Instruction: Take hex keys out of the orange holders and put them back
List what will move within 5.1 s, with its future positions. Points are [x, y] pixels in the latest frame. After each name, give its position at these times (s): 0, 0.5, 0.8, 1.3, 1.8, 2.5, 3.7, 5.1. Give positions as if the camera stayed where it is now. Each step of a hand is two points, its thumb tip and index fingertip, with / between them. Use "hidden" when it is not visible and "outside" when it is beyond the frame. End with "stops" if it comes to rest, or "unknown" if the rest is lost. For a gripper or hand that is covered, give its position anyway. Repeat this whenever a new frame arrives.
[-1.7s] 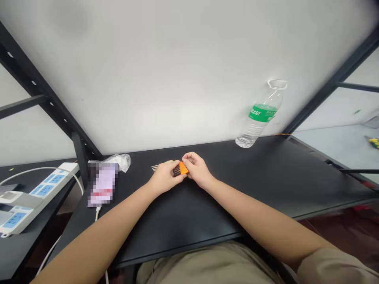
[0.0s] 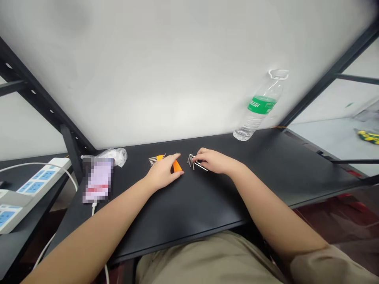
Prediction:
large silver hex key: [201, 166] [205, 167] [198, 169] [198, 172] [191, 161] [190, 163] [188, 163] [193, 164]
right hand: [203, 163]/[193, 163] [204, 159]/[198, 161] [200, 159]/[196, 161] [206, 167]/[201, 168] [198, 160]/[195, 160] [196, 163]/[194, 163] stops

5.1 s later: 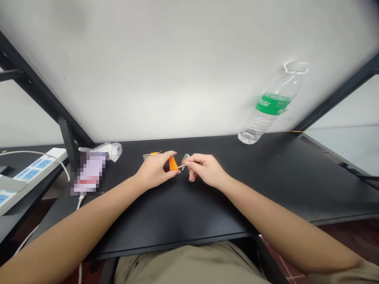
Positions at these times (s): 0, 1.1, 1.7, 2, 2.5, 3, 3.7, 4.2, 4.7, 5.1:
orange hex key holder: [173, 164] [173, 174] [176, 173] [173, 168] [172, 170] [171, 170] [170, 169] [171, 170] stops
large silver hex key: [182, 166] [176, 181] [175, 181] [173, 175] [175, 176] [172, 175] [171, 175] [171, 175] hidden hidden
medium silver hex key: hidden hidden hidden hidden [184, 167] [185, 168] [179, 171] stops
left hand: [179, 172]/[175, 155] [177, 180]/[178, 170] [178, 179]/[183, 162] [177, 175]/[177, 163] [176, 177]/[176, 163] [174, 177]/[174, 163] [175, 177]/[174, 162] [175, 177]/[174, 162] [177, 180]/[177, 172] [177, 180]/[177, 168]
right hand: [186, 165]/[184, 168] [177, 181]/[179, 169] [177, 181]/[180, 164] [177, 176]/[179, 167] [187, 169]/[185, 170] [192, 167]/[189, 168] [191, 174]/[187, 176] [191, 172]/[185, 174] [185, 180]/[178, 180] [186, 174]/[182, 173]

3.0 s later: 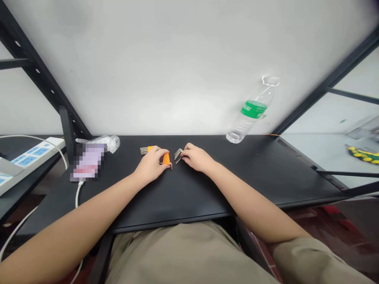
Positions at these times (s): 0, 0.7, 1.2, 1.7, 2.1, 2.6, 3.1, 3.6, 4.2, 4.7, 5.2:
left hand: [169, 166]/[169, 153] [170, 165]/[169, 152] [170, 165]/[169, 152] [172, 167]/[171, 161] [172, 167]/[172, 157] [170, 167]/[172, 155] [170, 167]/[172, 155] [171, 167]/[172, 154] [172, 169]/[172, 157] stops
right hand: [185, 158]/[182, 159] [184, 162]/[180, 164] [184, 161]/[179, 162] [179, 167]/[172, 167] [180, 162]/[176, 161] [184, 159]/[177, 157] [188, 159]/[186, 159] [186, 164]/[183, 164] [184, 162]/[176, 163] [179, 161]/[173, 162] [179, 161]/[174, 162]

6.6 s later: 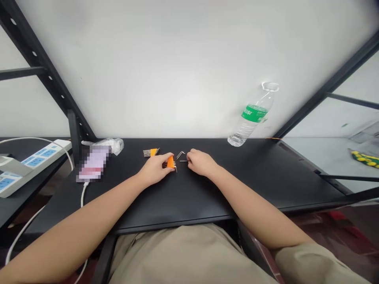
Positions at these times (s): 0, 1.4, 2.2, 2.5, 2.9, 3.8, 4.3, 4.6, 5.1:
small silver hex key: [184, 161] [178, 160] [174, 161] hidden hidden hidden hidden hidden hidden
right hand: [192, 162]/[190, 163] [185, 162]/[181, 165] [185, 156]/[180, 154] [186, 159]/[181, 155] [186, 160]/[182, 157] [188, 165]/[187, 165] [186, 164]/[185, 164] stops

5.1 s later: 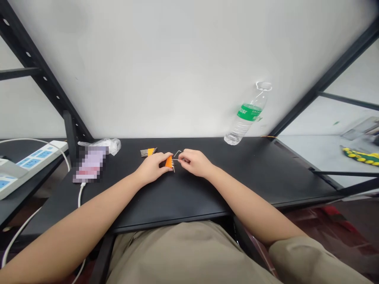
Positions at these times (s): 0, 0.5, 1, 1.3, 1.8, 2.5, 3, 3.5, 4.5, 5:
left hand: [172, 169]/[173, 156] [172, 170]/[174, 156] [172, 170]/[174, 158] [171, 169]/[173, 156] [171, 170]/[174, 157] [172, 170]/[174, 158] [174, 172]/[173, 164] [172, 171]/[174, 159] [172, 168]/[171, 157] [171, 165]/[174, 154]
right hand: [182, 161]/[182, 164] [181, 161]/[180, 162] [179, 162]/[178, 164] [182, 160]/[180, 162] [181, 161]/[180, 163] [179, 162]/[179, 163] [177, 164]/[174, 165] [182, 158]/[176, 151] [181, 159]/[181, 158] [186, 154]/[183, 156]

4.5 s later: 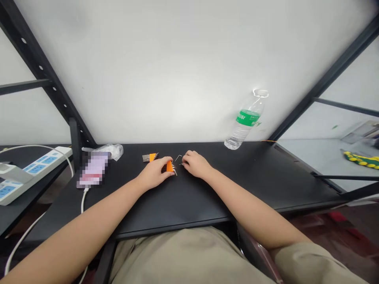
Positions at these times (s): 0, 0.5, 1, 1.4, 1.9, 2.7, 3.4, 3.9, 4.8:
thin silver hex key: [178, 158] [184, 159] [186, 164] [177, 160] [178, 161] [179, 161] [179, 165] hidden hidden
left hand: [174, 173]/[173, 162] [173, 170]/[176, 159] [173, 169]/[172, 151] [173, 171]/[174, 159] [173, 172]/[175, 160] [174, 173]/[175, 161] [176, 176]/[181, 165] [176, 175]/[179, 167] [176, 179]/[177, 165]
right hand: [183, 163]/[182, 162] [188, 159]/[185, 160] [190, 163]/[189, 161] [183, 162]/[178, 163] [183, 164]/[177, 164] [183, 163]/[178, 165] [180, 165]/[174, 166] [178, 168]/[179, 168] [190, 168]/[187, 165]

